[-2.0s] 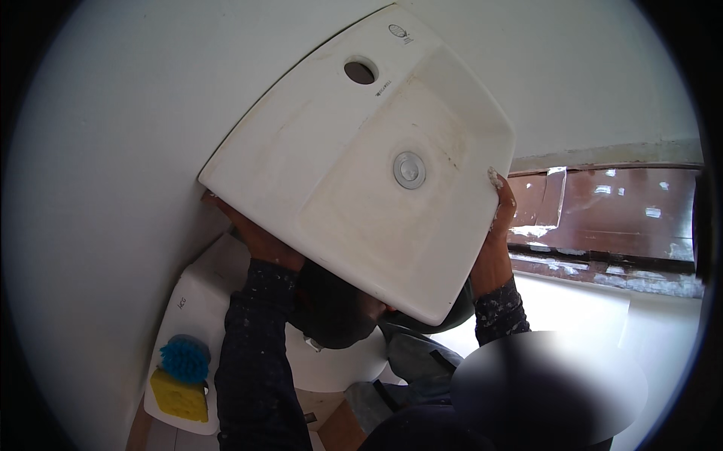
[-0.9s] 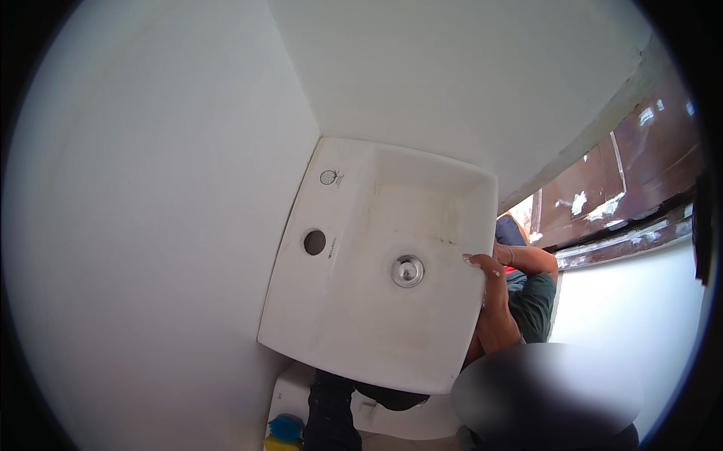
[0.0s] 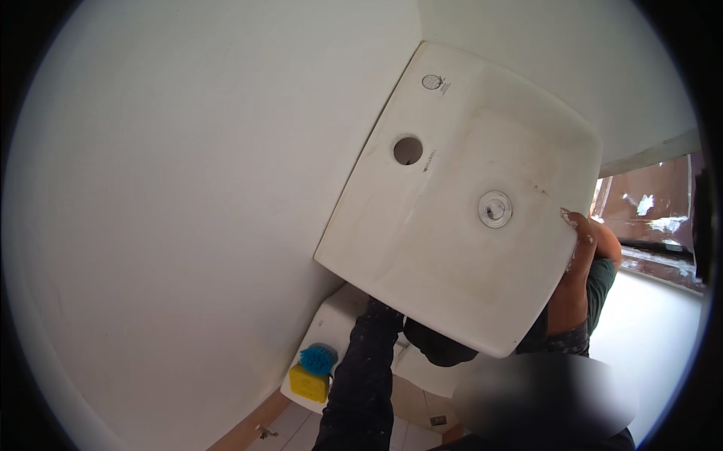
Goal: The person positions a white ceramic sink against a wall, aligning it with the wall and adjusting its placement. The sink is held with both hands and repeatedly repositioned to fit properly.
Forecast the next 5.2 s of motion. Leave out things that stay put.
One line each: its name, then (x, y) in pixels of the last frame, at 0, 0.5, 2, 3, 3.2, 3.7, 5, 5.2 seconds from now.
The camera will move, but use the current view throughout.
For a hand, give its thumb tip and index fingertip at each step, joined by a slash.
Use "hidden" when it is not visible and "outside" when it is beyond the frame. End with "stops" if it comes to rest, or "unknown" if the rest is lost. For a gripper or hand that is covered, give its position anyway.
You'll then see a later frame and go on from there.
white ceramic sink: (463, 198) (465, 197) (458, 209) (455, 221) (456, 220) (453, 219) (458, 209) (457, 207)
right hand: (549, 235)/(568, 214) (586, 224)/(561, 210) (586, 204)/(559, 181) (584, 209)/(557, 189) (586, 208)/(557, 189) (584, 198)/(558, 179) (579, 202)/(562, 192) (580, 200)/(559, 188)

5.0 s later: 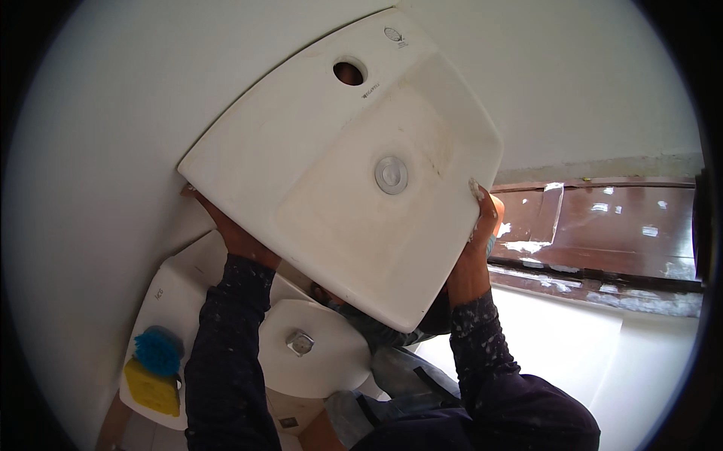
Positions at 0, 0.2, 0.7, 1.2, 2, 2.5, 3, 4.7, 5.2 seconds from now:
left hand: (182, 204)/(233, 157) (183, 197)/(233, 152) (192, 202)/(238, 162) (198, 208)/(244, 170) (196, 203)/(241, 164) (197, 201)/(249, 160) (196, 201)/(253, 159) unknown
right hand: (478, 190)/(458, 181) (478, 189)/(454, 177) (476, 192)/(456, 177) (469, 200)/(447, 188) (465, 198)/(441, 184) (466, 196)/(443, 182) (468, 196)/(448, 180) (447, 221)/(438, 206) (467, 215)/(445, 200)

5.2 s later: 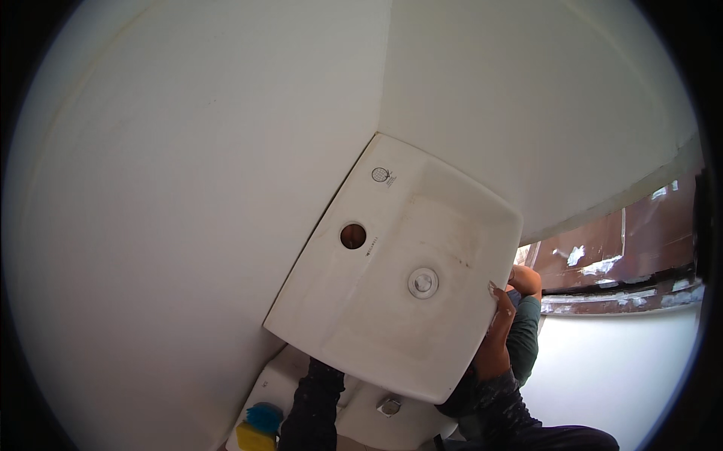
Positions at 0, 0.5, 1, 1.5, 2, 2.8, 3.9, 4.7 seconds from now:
right hand: (499, 293)/(482, 280) (505, 283)/(484, 275) (506, 278)/(480, 267) (508, 276)/(487, 268) stops

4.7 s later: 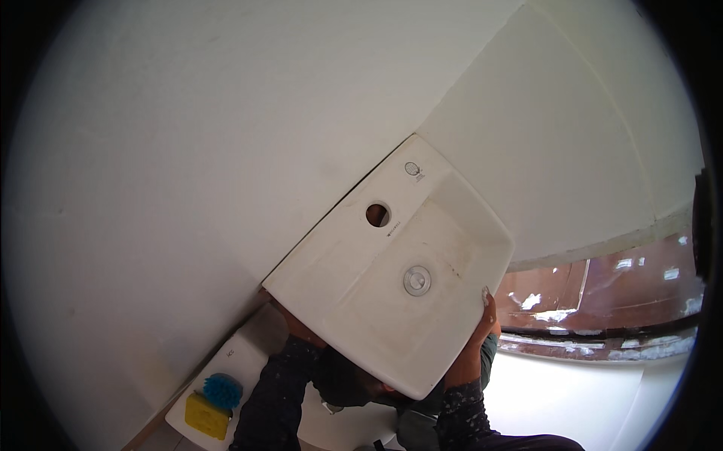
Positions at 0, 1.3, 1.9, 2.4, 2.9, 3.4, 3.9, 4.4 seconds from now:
left hand: (286, 301)/(308, 271) (277, 297)/(317, 271) (279, 296)/(318, 270) (274, 295)/(312, 269) (270, 295)/(310, 266) (285, 300)/(312, 268) (274, 298)/(313, 270) (273, 294)/(312, 267)

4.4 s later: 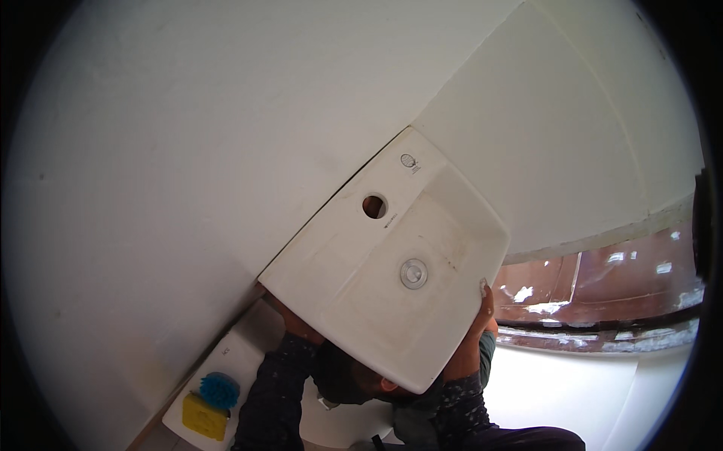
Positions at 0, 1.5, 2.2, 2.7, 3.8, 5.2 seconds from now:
left hand: (266, 290)/(306, 262) (272, 294)/(306, 264) (272, 291)/(309, 265) (298, 292)/(309, 263) (261, 288)/(298, 259) (300, 303)/(300, 276)

